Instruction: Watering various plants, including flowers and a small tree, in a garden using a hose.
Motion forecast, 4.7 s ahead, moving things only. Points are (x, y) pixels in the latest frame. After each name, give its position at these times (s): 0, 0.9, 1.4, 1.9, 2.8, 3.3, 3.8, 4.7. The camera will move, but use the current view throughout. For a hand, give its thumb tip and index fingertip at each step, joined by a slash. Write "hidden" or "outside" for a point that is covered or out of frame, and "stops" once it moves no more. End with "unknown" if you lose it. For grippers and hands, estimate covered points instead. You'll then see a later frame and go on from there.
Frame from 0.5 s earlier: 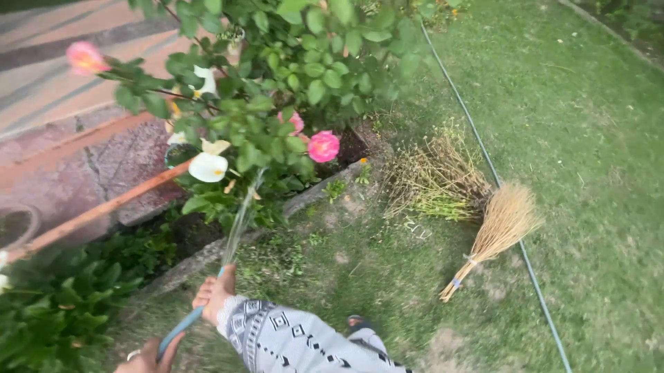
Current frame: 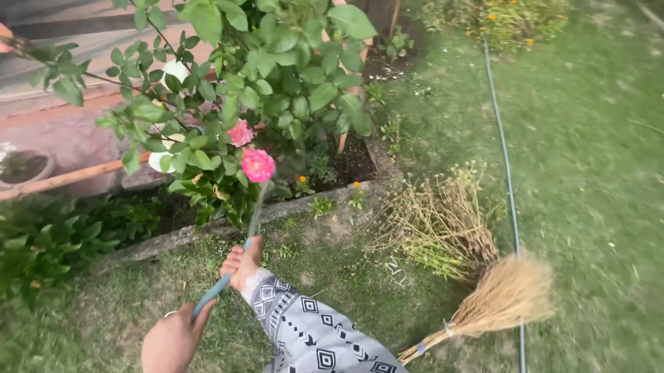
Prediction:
light blue garden hose: (213, 291) (324, 277) (382, 258) (390, 259) (390, 250) (386, 248) (382, 249) (392, 241)
left hand: (209, 307)/(190, 320) (332, 282)/(317, 303) (396, 261)/(383, 280) (409, 258)/(400, 282) (409, 251)/(403, 276) (406, 251)/(399, 273) (396, 253)/(389, 272) (408, 244)/(406, 266)
right hand: (260, 234)/(243, 254) (343, 223)/(340, 240) (380, 212)/(384, 227) (378, 216)/(386, 226) (378, 207)/(387, 218) (374, 206)/(383, 217) (372, 205)/(382, 216) (381, 194)/(390, 207)

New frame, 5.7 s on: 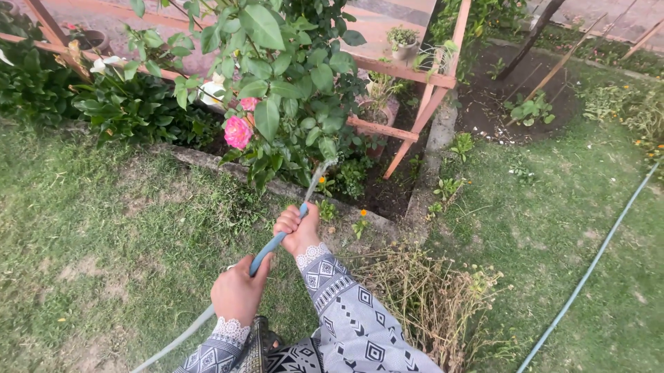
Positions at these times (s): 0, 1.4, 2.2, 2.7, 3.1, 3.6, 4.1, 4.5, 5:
light blue garden hose: (271, 246) (271, 250) (272, 251) (274, 252) (275, 253) (279, 253) (283, 258) (287, 258) (292, 261)
left hand: (269, 257)/(254, 275) (273, 261)/(257, 276) (273, 261)/(258, 279) (275, 262)/(260, 279) (277, 262)/(260, 281) (281, 262)/(264, 277) (285, 266)/(270, 278) (288, 266)/(273, 278) (292, 270)/(275, 283)
right hand: (305, 200)/(300, 216) (307, 205)/(302, 220) (304, 207)/(301, 222) (307, 207)/(303, 222) (310, 210)/(306, 224) (316, 213)/(310, 227) (320, 222)/(312, 234) (329, 223)/(317, 236) (337, 222)/(323, 237)

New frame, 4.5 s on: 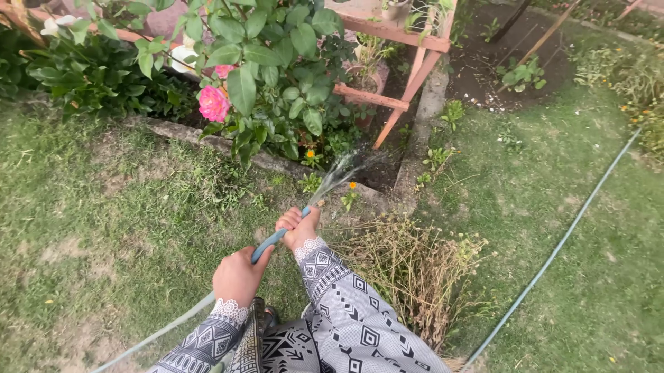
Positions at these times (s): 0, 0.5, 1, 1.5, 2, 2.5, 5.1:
light blue garden hose: (271, 240) (276, 244) (287, 241) (300, 235) (311, 236) (320, 238) (338, 244)
left hand: (271, 249)/(257, 262) (275, 253)/(259, 266) (283, 253)/(268, 261) (293, 249)/(279, 257) (307, 247)/(293, 256) (316, 250)/(301, 257) (332, 251)/(320, 258)
right hand: (314, 204)/(302, 217) (322, 203)/(308, 218) (326, 197)/(317, 214) (343, 194)/(331, 211) (355, 194)/(344, 211) (361, 196)/(352, 213) (376, 202)/(369, 220)

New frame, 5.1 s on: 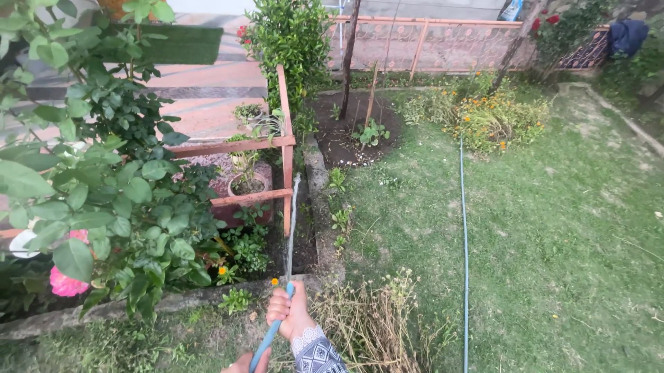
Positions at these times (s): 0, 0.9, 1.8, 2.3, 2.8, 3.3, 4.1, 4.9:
light blue garden hose: (269, 337) (269, 340) (261, 345) outside outside outside outside (231, 372)
left hand: (266, 348)/(256, 363) (268, 355)/(257, 368) (261, 357)/(249, 372) outside outside outside outside outside
right hand: (290, 279)/(289, 298) (292, 280)/(291, 299) (282, 288)/(281, 305) (242, 322)/(247, 335) (237, 319)/(240, 336) (244, 318)/(246, 335) (236, 318)/(237, 337) (243, 316)/(246, 331)

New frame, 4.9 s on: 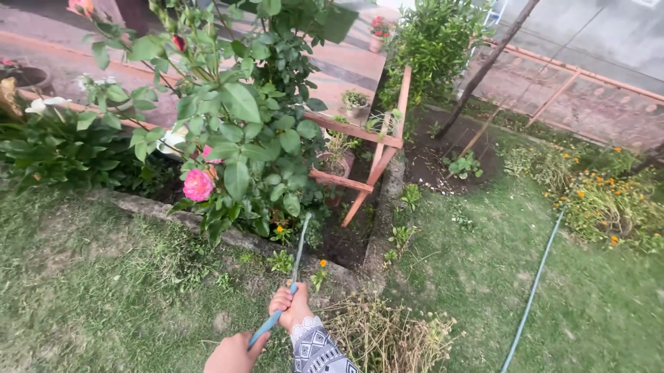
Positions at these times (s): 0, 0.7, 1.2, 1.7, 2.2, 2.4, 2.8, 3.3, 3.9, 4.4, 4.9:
light blue garden hose: (269, 323) (266, 322) (264, 326) (266, 325) (265, 324) (262, 324) (257, 331) (270, 333) (268, 328) stops
left hand: (266, 336)/(251, 349) (264, 333)/(247, 353) (264, 336)/(247, 354) (266, 336)/(248, 355) (265, 335)/(247, 354) (261, 336)/(244, 354) (250, 343)/(234, 353) (268, 342)/(251, 360) (266, 340)/(248, 357) (267, 339)/(250, 353) (267, 336)/(249, 349)

